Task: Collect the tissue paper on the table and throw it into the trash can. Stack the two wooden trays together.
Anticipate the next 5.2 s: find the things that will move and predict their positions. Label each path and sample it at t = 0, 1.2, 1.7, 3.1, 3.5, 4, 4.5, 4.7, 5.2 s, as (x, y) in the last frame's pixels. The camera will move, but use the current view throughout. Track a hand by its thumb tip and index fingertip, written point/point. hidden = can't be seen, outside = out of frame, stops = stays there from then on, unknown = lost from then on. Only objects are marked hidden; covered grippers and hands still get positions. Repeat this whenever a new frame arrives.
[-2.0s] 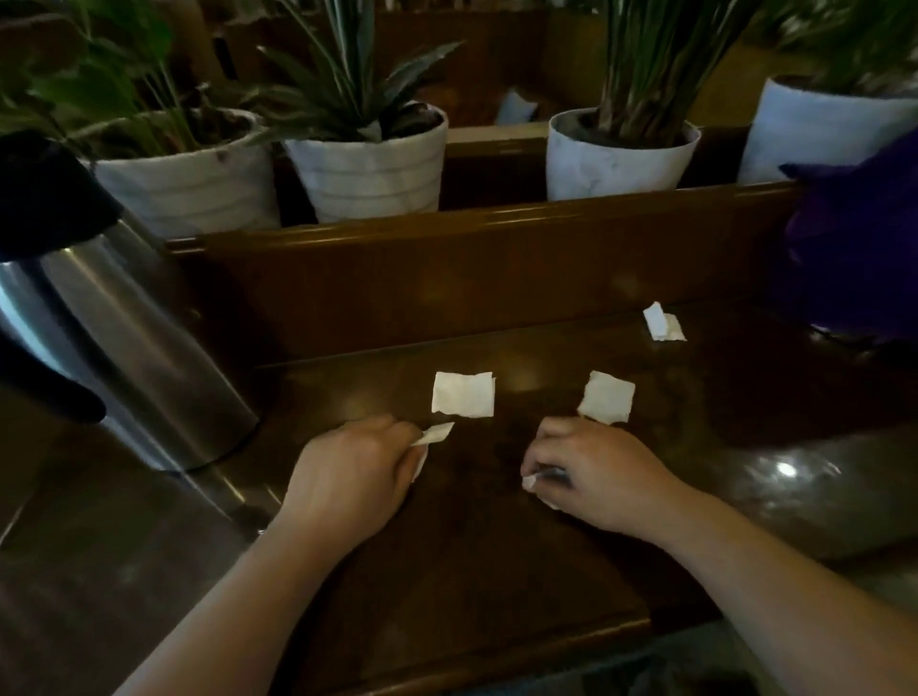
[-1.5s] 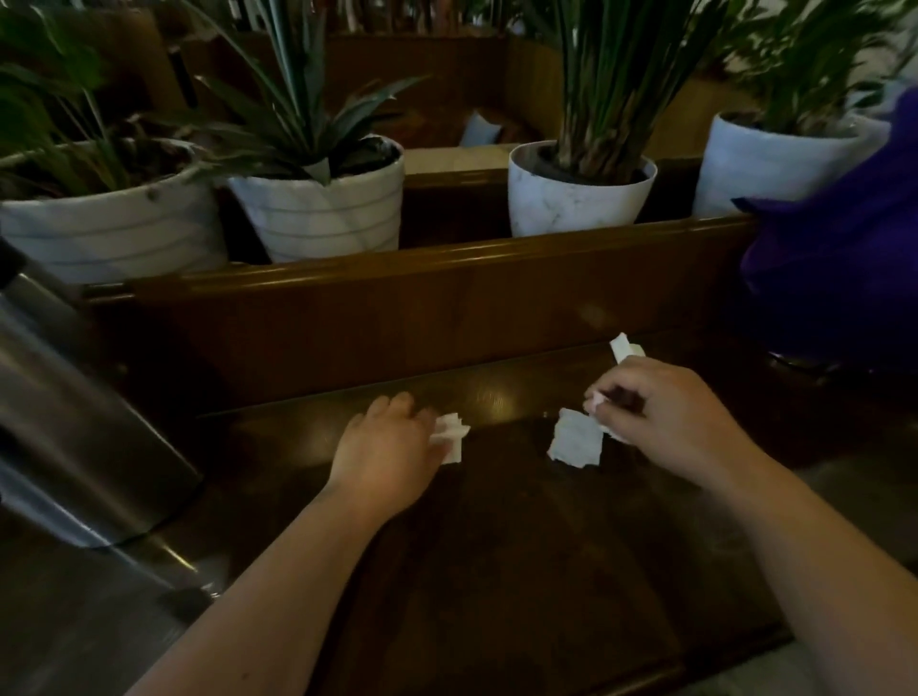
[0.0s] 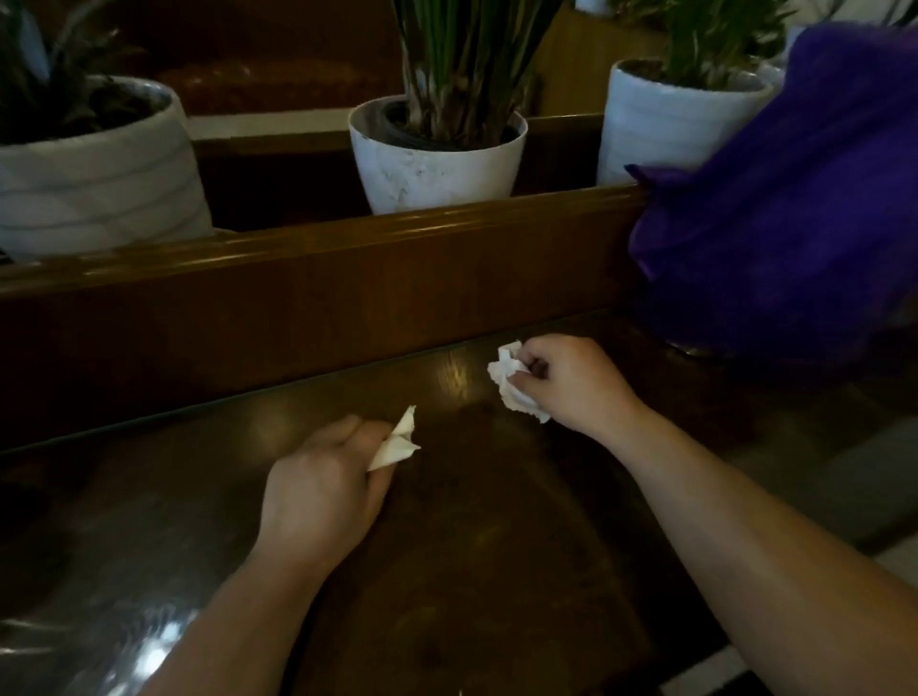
white tissue piece: (393, 449) outside outside hidden hidden hidden hidden hidden hidden
white tissue piece: (400, 433) outside outside hidden hidden hidden hidden hidden hidden
white tissue piece: (519, 390) outside outside hidden hidden hidden hidden hidden hidden
white tissue piece: (516, 387) outside outside hidden hidden hidden hidden hidden hidden
white tissue piece: (508, 366) outside outside hidden hidden hidden hidden hidden hidden
left hand: (390, 470)/(394, 436) outside outside outside outside unknown
right hand: (509, 373)/(514, 378) outside outside outside outside unknown

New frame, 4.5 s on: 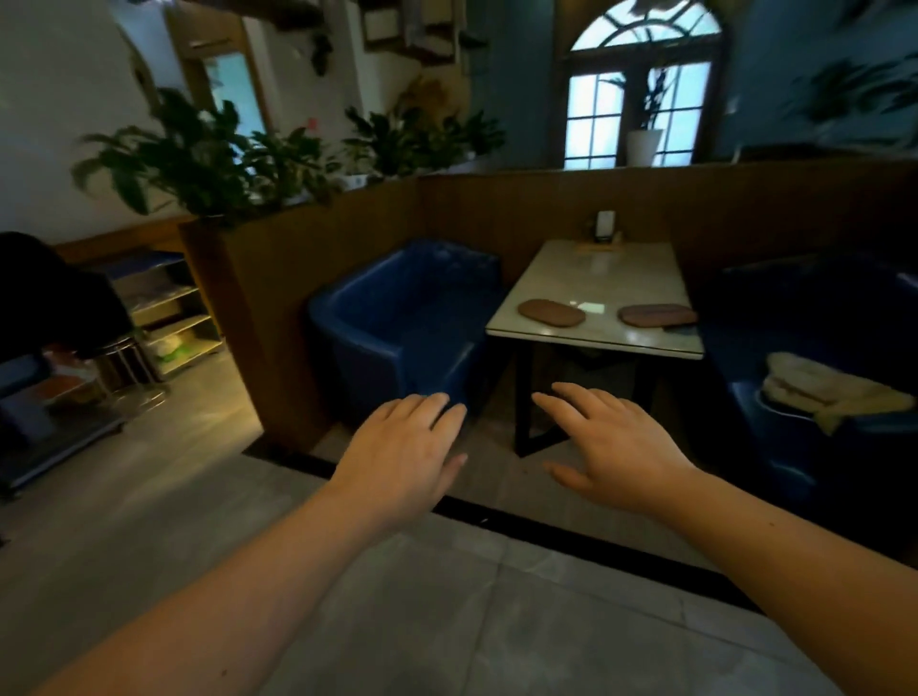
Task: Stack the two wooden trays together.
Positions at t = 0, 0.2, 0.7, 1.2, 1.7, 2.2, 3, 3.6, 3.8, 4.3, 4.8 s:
plain wooden tray: (551, 311) (551, 311) (551, 311) (551, 311) (551, 311) (551, 311) (562, 306) (636, 301) (652, 302) (663, 310) (660, 311)
left hand: (471, 453)/(466, 399) (543, 398)/(538, 355) (563, 312)/(562, 288) (560, 283)/(560, 271) (569, 275)/(566, 267) (537, 284)/(531, 284) (532, 297)/(529, 300) (597, 303)/(594, 305) (616, 307)/(615, 305) (629, 315)/(628, 315) (631, 308)/(627, 314)
right hand: (540, 463)/(534, 384) (608, 418)/(604, 352) (610, 336)/(616, 297) (599, 303)/(609, 278) (610, 298)/(616, 286) (595, 294)/(602, 299) (590, 305)/(596, 306) (668, 290)/(675, 293) (685, 292)/(687, 292) (690, 298)/(691, 299) (689, 303)/(691, 305)

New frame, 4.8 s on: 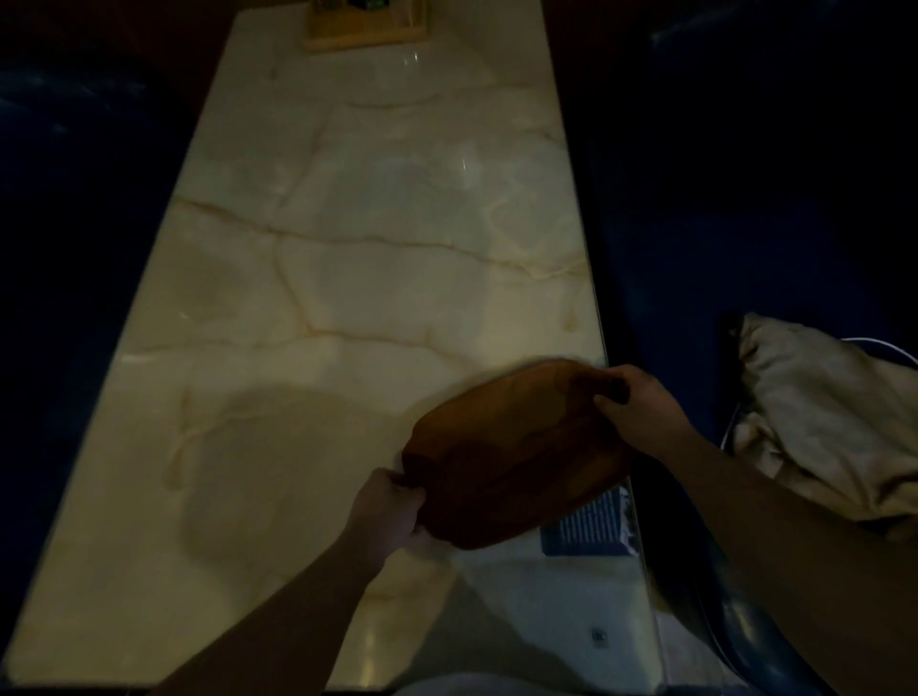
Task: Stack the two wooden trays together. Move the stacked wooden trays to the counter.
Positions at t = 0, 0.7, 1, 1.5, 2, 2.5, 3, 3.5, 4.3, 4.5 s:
plain wooden tray: (516, 452) (382, 463) (102, 628) hidden hidden hidden hidden hidden hidden hidden
left hand: (427, 488)/(420, 504) (235, 500)/(224, 486) outside unknown
right hand: (594, 393)/(597, 378) (493, 401)/(500, 400) (290, 449)/(281, 465) unknown

